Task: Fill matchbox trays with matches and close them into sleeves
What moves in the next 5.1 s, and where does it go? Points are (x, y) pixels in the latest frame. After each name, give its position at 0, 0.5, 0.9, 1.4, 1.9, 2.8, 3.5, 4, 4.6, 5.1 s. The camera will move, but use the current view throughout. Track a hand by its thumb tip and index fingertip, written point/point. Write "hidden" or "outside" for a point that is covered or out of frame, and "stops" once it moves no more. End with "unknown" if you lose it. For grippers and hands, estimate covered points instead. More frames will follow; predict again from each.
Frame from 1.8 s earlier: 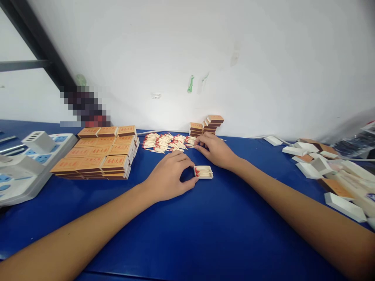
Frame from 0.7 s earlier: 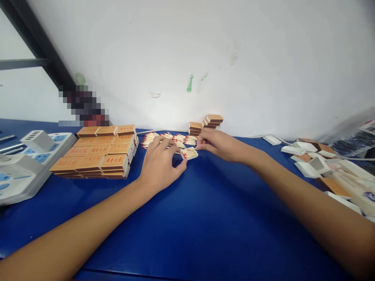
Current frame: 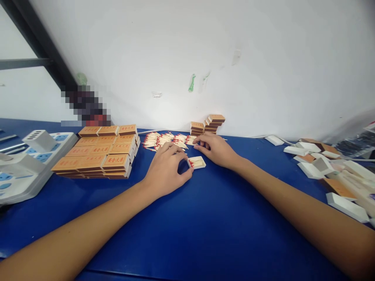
red-tipped match: hidden hidden hidden hidden hidden hidden hidden hidden (197, 147) (194, 157)
right hand: (196, 147)/(194, 146) (195, 146)/(194, 148) (198, 146)/(198, 148) (199, 146)/(200, 149) (197, 146)/(200, 150) (198, 145)/(199, 148) (199, 144)/(195, 144) (194, 146)/(194, 148) (203, 145)/(205, 148) (200, 157)/(200, 159)

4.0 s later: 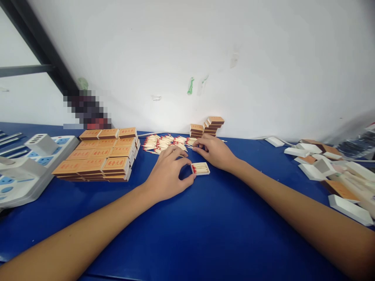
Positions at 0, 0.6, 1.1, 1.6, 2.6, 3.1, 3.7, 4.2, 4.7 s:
white matchbox tray filled with matches: (200, 169) (194, 162) (195, 163) (195, 164) (196, 164) (196, 164) (193, 161) (197, 165) (198, 166)
red-tipped match: hidden (197, 149) (194, 159) (194, 160) hidden hidden hidden hidden hidden
left hand: (194, 173)/(193, 167) (189, 167)/(187, 162) (190, 168)/(188, 162) (190, 169)/(188, 163) (190, 169)/(188, 163) (189, 169)/(188, 162) (189, 166)/(187, 161) (192, 170)/(189, 165) (191, 171)/(191, 165)
right hand: (195, 148)/(194, 149) (203, 146)/(205, 150) (200, 159)/(200, 160) (197, 162)/(201, 162) (199, 147)/(195, 147) (198, 148)/(199, 151) (198, 159)/(200, 161) (201, 146)/(196, 145) (202, 146)/(201, 150)

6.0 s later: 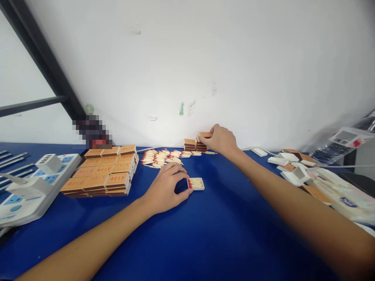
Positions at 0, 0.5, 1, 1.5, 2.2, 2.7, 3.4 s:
white matchbox tray filled with matches: (196, 184) (193, 177) (193, 177) (194, 179) (193, 191) (193, 190) (190, 182)
orange matchbox sleeve: (206, 135) (218, 172) (208, 179) (206, 179) (201, 189) (202, 189) (200, 183)
left hand: (192, 189)/(192, 181) (189, 182)/(187, 178) (189, 182)/(188, 177) (190, 185)/(190, 177) (199, 202)/(195, 187) (200, 201)/(197, 189) (194, 183)/(193, 178)
right hand: (199, 135)/(210, 133) (212, 174)/(218, 162) (212, 185)/(215, 180) (211, 183)/(210, 177) (208, 195)/(203, 184) (208, 194)/(204, 187) (206, 190)/(206, 180)

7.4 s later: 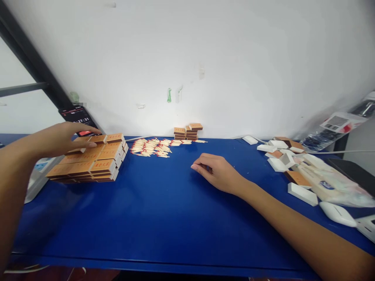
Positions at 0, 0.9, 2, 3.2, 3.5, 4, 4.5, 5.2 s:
orange matchbox sleeve: (80, 143) (89, 141) (83, 144) (78, 145) stops
white matchbox tray: (250, 140) (250, 140) (250, 140) (250, 140) (250, 140) (247, 139) (223, 145) (175, 172)
left hand: (103, 141)/(97, 132) (110, 139)/(112, 136) (106, 142)/(107, 134) (107, 127)/(99, 118) (156, 145)/(153, 146) (163, 160)/(163, 161) (168, 166)/(168, 165) (173, 180)/(173, 171)
right hand: (193, 167)/(193, 171) (194, 168)/(194, 172) (193, 168)/(194, 172) (193, 168)/(194, 173) (195, 168)/(195, 172) (238, 142)/(242, 143) (219, 150)/(221, 153) (200, 144)/(202, 147)

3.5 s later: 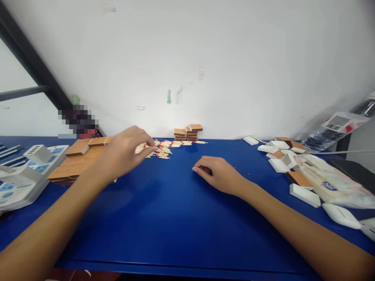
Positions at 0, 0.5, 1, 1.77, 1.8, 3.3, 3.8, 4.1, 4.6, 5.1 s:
white matchbox tray: (251, 140) (247, 139) (221, 145) (170, 170) (170, 170) (175, 177) stops
small bunch of red-tipped matches: (201, 142) (201, 142) (201, 142) (197, 143) (197, 144) (195, 166) (190, 165) stops
red-tipped match: hidden hidden hidden hidden hidden hidden hidden (193, 170) (182, 179) (181, 183)
left hand: (156, 147)/(153, 148) (163, 161)/(163, 162) (168, 168)/(168, 166) (174, 182)/(173, 173) (174, 181)/(173, 173) (173, 187)/(174, 178) (174, 188)/(175, 178) (174, 187)/(176, 178) stops
right hand: (196, 169)/(196, 173) (239, 143)/(243, 144) (220, 151)/(221, 154) (201, 145)/(203, 148) (201, 146)/(203, 149) (209, 164)/(212, 169) (197, 170)/(198, 172) (197, 169)/(201, 173) (188, 176)/(189, 180) (199, 167)/(200, 169)

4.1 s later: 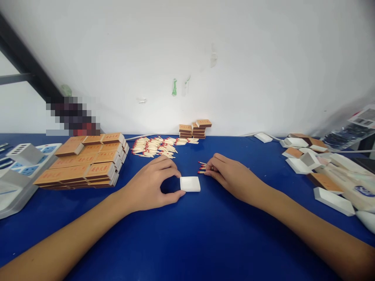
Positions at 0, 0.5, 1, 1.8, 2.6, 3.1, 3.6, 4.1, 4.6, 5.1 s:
red-tipped match: (203, 172) (193, 183) (192, 188) (192, 188) (192, 188) (192, 188) (192, 188) (192, 188) (192, 188) hidden
red-tipped match: hidden hidden hidden (205, 171) (205, 172) (195, 178) (192, 185) (192, 185) (192, 185) hidden
red-tipped match: hidden hidden hidden hidden hidden hidden (207, 167) (207, 166) (201, 173) (195, 187)
right hand: (207, 169)/(211, 174) (199, 179)/(200, 183) (209, 168)/(210, 170) (210, 170)/(212, 174) (210, 169)/(212, 172) (202, 176)/(203, 180) (212, 166)/(211, 168) (212, 165)/(212, 167) (208, 170)/(208, 174) (209, 168)/(208, 169)

